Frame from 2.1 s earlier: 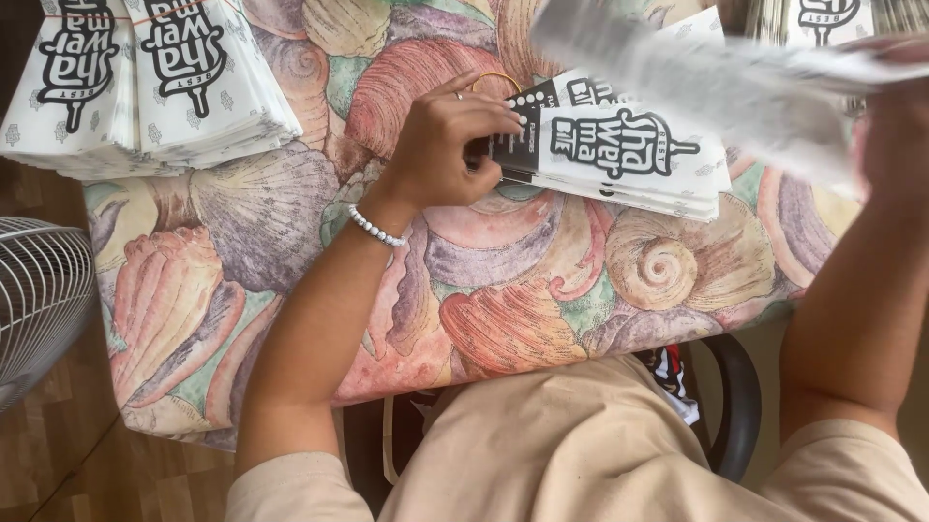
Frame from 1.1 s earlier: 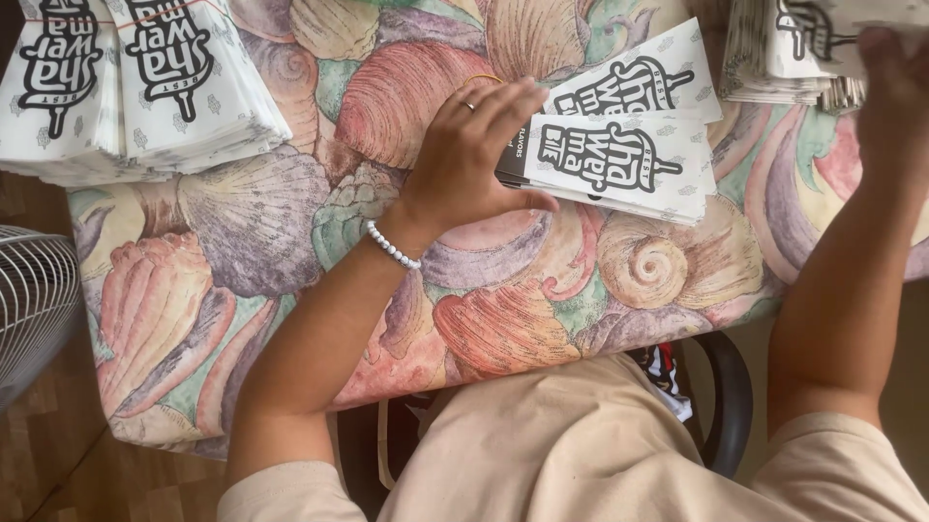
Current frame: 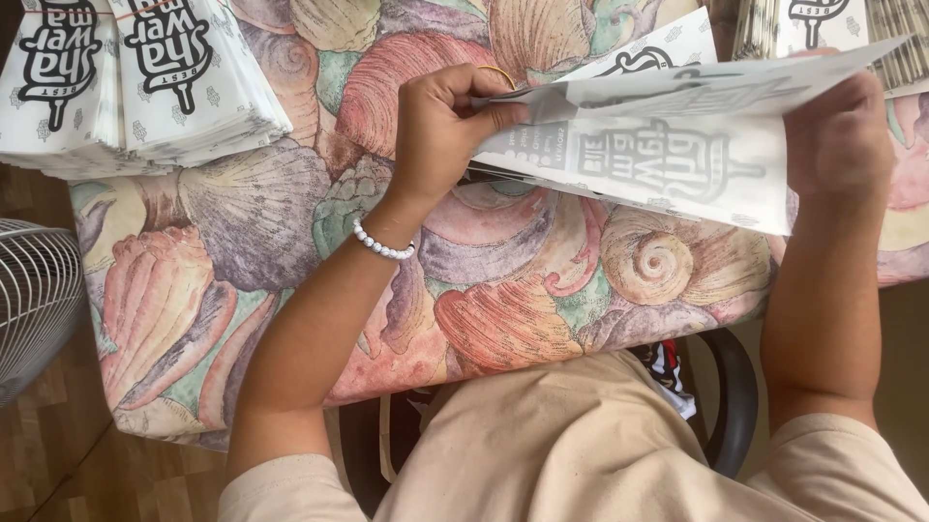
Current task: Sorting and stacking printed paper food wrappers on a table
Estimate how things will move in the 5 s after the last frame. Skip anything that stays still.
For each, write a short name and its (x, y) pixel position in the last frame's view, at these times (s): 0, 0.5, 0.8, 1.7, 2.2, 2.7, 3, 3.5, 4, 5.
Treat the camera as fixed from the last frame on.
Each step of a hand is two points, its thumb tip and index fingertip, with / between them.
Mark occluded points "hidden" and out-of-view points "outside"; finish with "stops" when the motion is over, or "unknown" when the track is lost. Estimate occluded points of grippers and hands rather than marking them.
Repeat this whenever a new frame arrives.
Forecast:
printed paper wrapper: (668, 133) (653, 128) (652, 133) (633, 140) (624, 132) (626, 142) (626, 142) hidden hidden hidden
printed paper wrapper: hidden hidden hidden hidden hidden hidden (844, 22) (709, 152) (678, 138) (687, 132)
left hand: (532, 108)/(516, 99) (531, 124)/(512, 103) (524, 111)/(491, 100) (502, 110)/(519, 109) (522, 118)/(543, 52) (565, 192)/(572, 112) (559, 165)/(559, 93) (543, 144)/(516, 28) (538, 114)/(531, 94) (529, 131)/(502, 29)
right hand: (812, 125)/(775, 63) (751, 103)/(783, 79) (849, 91)/(845, 84) (862, 84)/(857, 72) (749, 139)/(707, 106) (767, 81)/(807, 43) (851, 34)/(840, 37) (859, 143)/outside (786, 112)/(806, 80) (811, 94)/(812, 118)

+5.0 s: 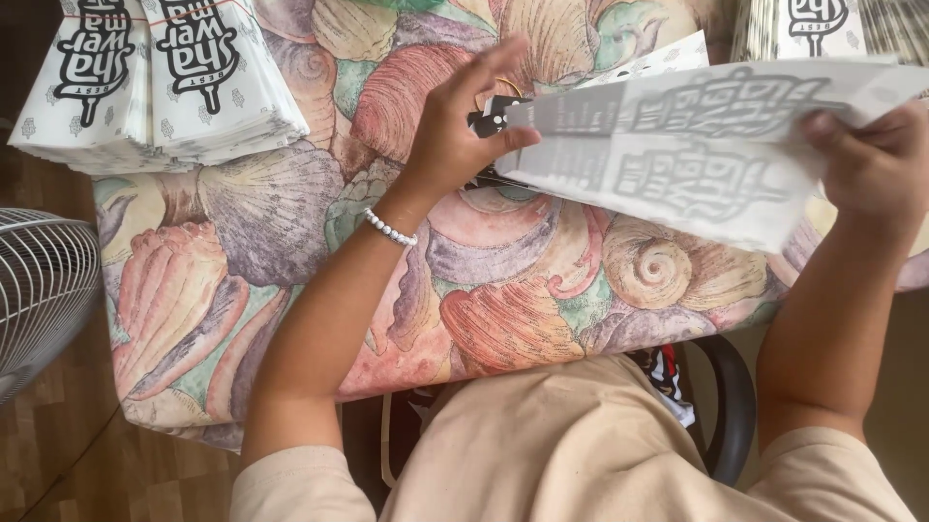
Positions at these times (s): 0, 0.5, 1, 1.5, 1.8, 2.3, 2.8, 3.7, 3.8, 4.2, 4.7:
stack of printed paper wrappers: (634, 174) (634, 174) (615, 124) (616, 155) (617, 164) (627, 146) outside outside outside (635, 15) (546, 130)
printed paper wrapper: (690, 145) (596, 105) hidden hidden hidden hidden hidden hidden hidden hidden hidden
left hand: (543, 137)/(520, 42) (469, 126)/(509, 126) (563, 227)/(594, 67) (560, 210)/(578, 88) (554, 208)/(578, 100) (567, 171)/(606, 65) (553, 18)/outside (621, 83)/outside unknown
right hand: (808, 111)/(810, 133) (885, 118)/(880, 55) (768, 121)/(726, 14) (603, 153)/(600, 75) (604, 162)/(594, 106) (618, 125)/(625, 109) outside (586, 89)/outside (589, 84)/outside (587, 46)/outside (564, 125)/(549, 112)

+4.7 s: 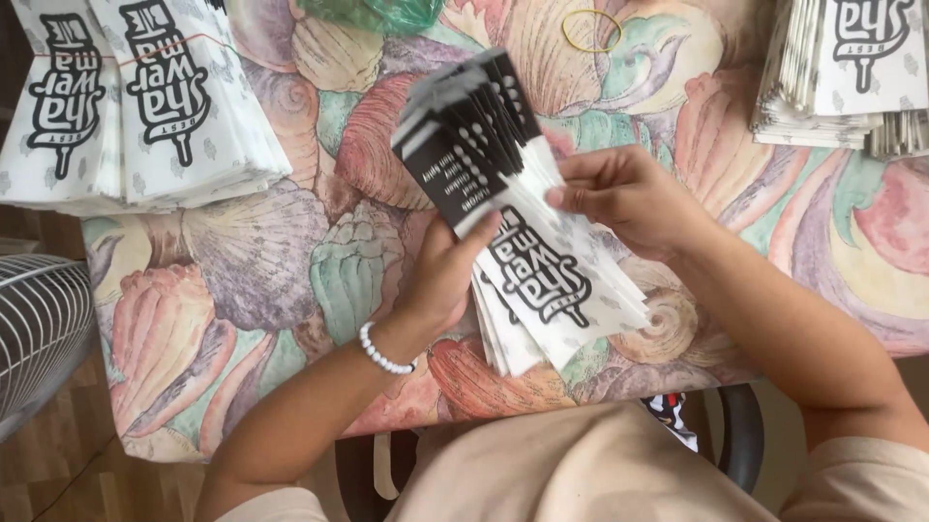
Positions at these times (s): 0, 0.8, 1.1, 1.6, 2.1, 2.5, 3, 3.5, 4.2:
stack of printed paper wrappers: (515, 218) (504, 222) (499, 220) (500, 219) (498, 218) stops
printed paper wrapper: hidden hidden hidden hidden hidden (560, 169) (561, 123) hidden hidden
left hand: (498, 211)/(494, 190) (486, 232)/(477, 204) (479, 231)/(476, 210) (481, 231)/(478, 208) (477, 228)/(473, 208) (474, 228)/(468, 201) (482, 228)/(478, 201) stops
right hand: (545, 192)/(530, 175) (558, 175)/(564, 178) (563, 159)/(583, 105) (561, 182)/(562, 151) (562, 165)/(583, 104) (563, 167)/(583, 103) (549, 201)/(553, 174) (578, 164)/(579, 182) (584, 164)/(590, 125)

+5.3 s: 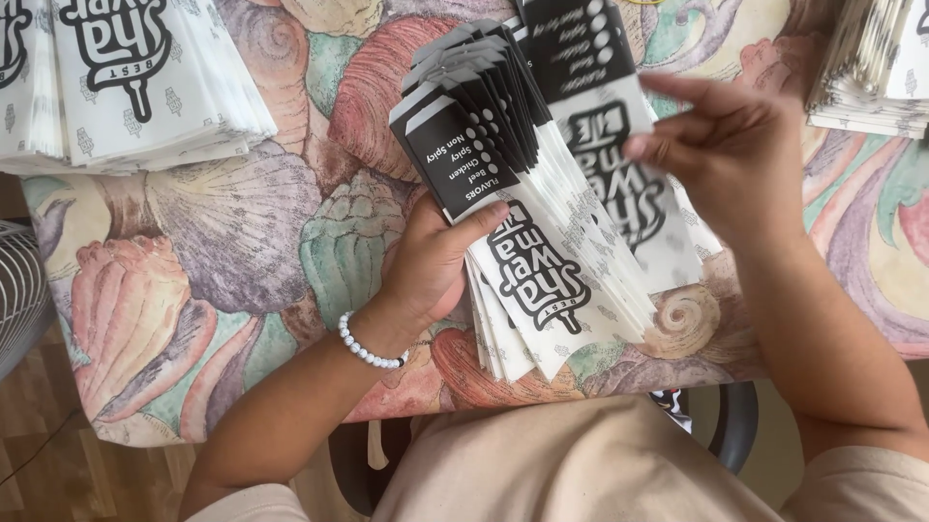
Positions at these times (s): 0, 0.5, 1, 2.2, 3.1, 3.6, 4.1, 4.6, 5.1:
left hand: (505, 210)/(499, 178) (509, 211)/(506, 186) (508, 211)/(504, 182) (514, 215)/(508, 184) (518, 219)/(512, 185) stops
right hand: (628, 146)/(643, 83) (608, 178)/(615, 116) (614, 149)/(633, 78) (617, 157)/(652, 62) (609, 164)/(610, 124) (629, 131)/(655, 79) (624, 157)/(660, 68) (631, 159)/(670, 60) (615, 190)/(624, 124)

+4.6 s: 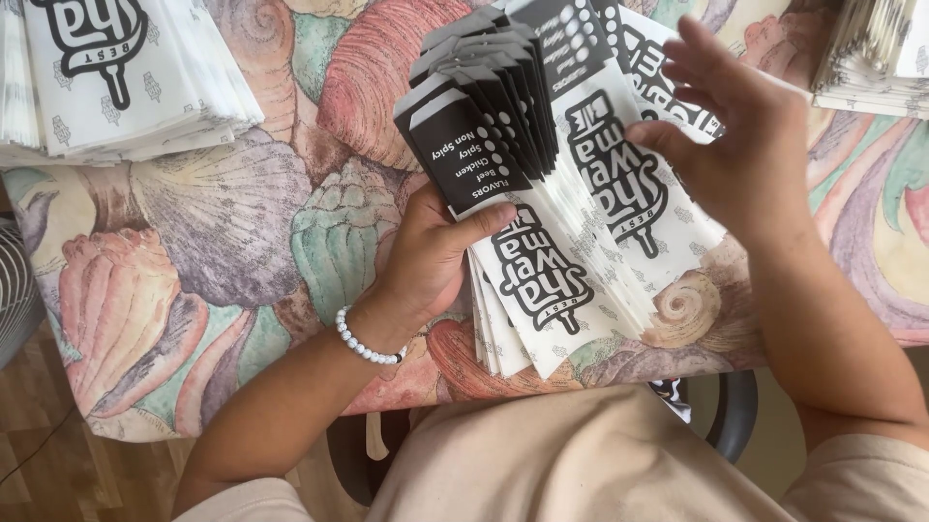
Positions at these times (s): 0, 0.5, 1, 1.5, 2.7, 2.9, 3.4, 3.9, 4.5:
printed paper wrapper: hidden hidden hidden hidden hidden (602, 158) (632, 138) hidden hidden
left hand: (514, 211)/(508, 181) (514, 211)/(506, 178) (516, 209)/(506, 178) (514, 208)/(507, 177) (516, 213)/(510, 180) (512, 216)/(507, 181) (478, 206)/(472, 160) (502, 202)/(493, 174) (504, 202)/(495, 172)
right hand: (630, 143)/(672, 38) (613, 175)/(623, 107) (588, 197)/(587, 130) (600, 170)/(595, 142) (603, 168)/(604, 111) (618, 165)/(610, 132) (657, 123)/(672, 95) (602, 183)/(603, 123) (608, 193)/(600, 125)

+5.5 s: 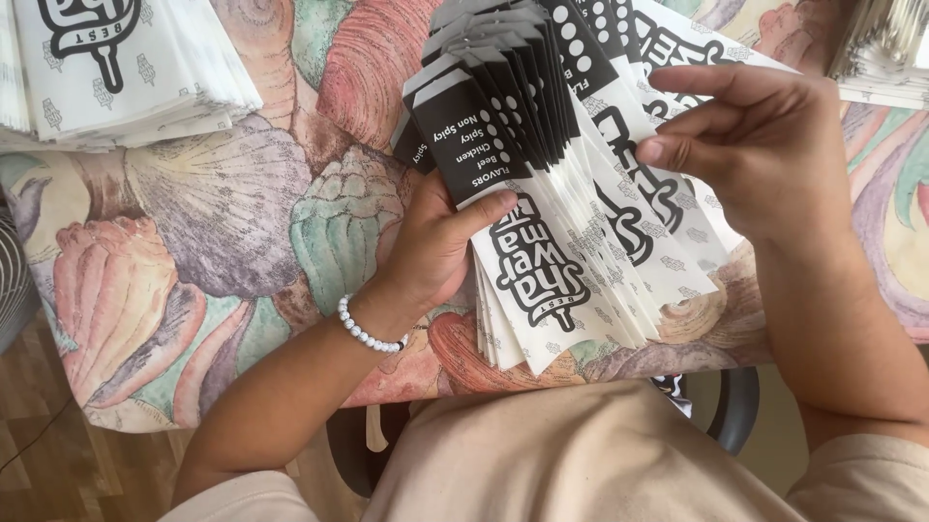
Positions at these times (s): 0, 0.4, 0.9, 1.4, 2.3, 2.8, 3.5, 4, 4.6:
printed paper wrapper: hidden hidden hidden hidden (667, 109) (655, 85) hidden hidden hidden
printed paper wrapper: hidden hidden hidden hidden hidden hidden (631, 133) (636, 92) hidden
right hand: (645, 153)/(659, 80) (662, 117)/(688, 50) (669, 142)/(660, 60) (661, 116)/(699, 41) (714, 86)/(738, 46) (669, 161)/(656, 95) (638, 171)/(654, 111) (628, 140)/(662, 46) (647, 135)/(685, 46)

